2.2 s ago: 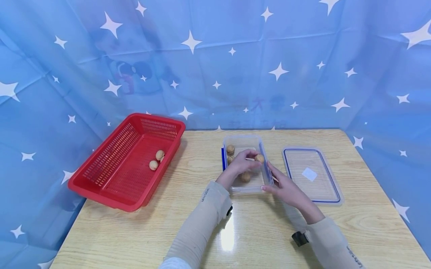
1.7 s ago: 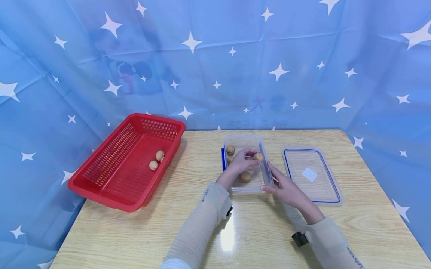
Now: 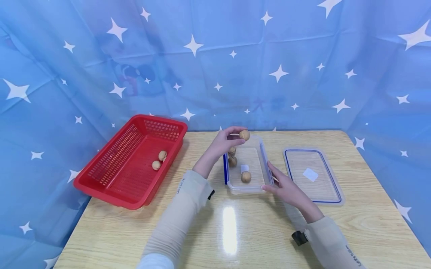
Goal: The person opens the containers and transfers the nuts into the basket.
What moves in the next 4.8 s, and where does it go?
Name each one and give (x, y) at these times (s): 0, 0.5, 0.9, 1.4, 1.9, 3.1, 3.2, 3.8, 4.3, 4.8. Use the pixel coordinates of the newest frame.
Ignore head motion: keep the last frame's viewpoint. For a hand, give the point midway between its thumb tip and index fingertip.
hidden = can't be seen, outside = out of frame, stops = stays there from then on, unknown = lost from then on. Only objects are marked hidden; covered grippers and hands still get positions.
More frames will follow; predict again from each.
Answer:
light brown walnut: (244, 135) (220, 119) (195, 112) (167, 113) (154, 121) (152, 144) (152, 147) (156, 153) (161, 156) (161, 156)
left hand: (251, 134) (227, 118) (201, 111) (173, 111) (158, 119) (156, 144) (157, 147) (163, 153) (163, 154) (164, 150)

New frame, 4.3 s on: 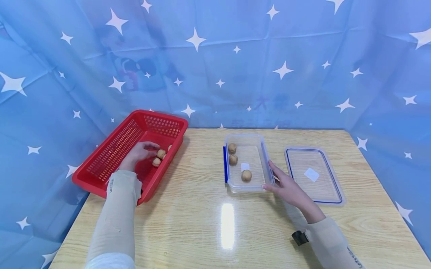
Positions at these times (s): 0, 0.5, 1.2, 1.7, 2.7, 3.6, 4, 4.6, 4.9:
left hand: (163, 151) (164, 147) (168, 142) (172, 134) (187, 121) (204, 124) (212, 129) (221, 137) (225, 141)

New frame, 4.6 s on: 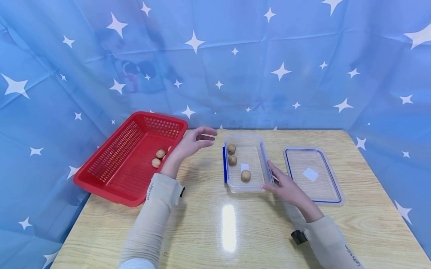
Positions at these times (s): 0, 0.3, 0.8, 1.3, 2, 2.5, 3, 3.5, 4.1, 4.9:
light brown walnut: (246, 176) (246, 176) (246, 176) (246, 176) (256, 178) (262, 180) (262, 179) (263, 177) (262, 174) (256, 163)
left hand: (220, 137) (224, 142) (234, 150) (247, 158) (265, 176) (269, 182) (269, 180) (270, 177) (270, 173) (264, 162)

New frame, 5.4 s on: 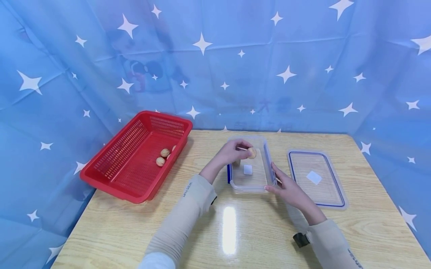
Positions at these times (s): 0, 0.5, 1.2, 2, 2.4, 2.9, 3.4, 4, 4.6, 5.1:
light brown walnut: (251, 152) (239, 138) (215, 123) (186, 120) (171, 120) (160, 125) (154, 133) (153, 143) (155, 150) (159, 159)
left hand: (258, 150) (244, 136) (220, 121) (190, 117) (175, 117) (163, 122) (157, 131) (157, 141) (159, 149) (161, 149)

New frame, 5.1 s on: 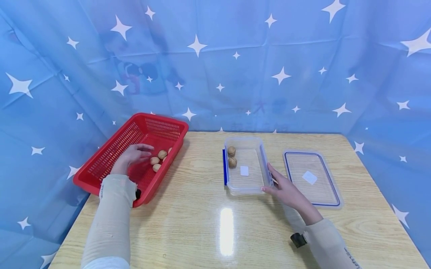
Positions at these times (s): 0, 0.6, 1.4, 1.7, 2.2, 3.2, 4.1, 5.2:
light brown walnut: (232, 163) (232, 163) (232, 163) (232, 163) (232, 163) (232, 163) (232, 163) (256, 169)
left hand: (156, 152) (158, 140) (164, 121) (170, 118) (184, 113) (217, 127) (246, 146) (265, 165)

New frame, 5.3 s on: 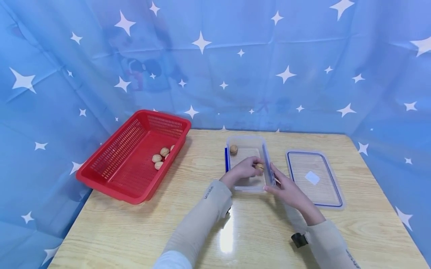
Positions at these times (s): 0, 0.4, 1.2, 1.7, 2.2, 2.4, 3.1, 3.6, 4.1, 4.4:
light brown walnut: (259, 167) (261, 167) (261, 159) (262, 161) (262, 159) (261, 158) (257, 150) (245, 136) (217, 119) (188, 114)
left hand: (269, 168) (268, 167) (268, 159) (269, 161) (267, 158) (267, 158) (263, 148) (250, 134) (221, 117) (193, 112)

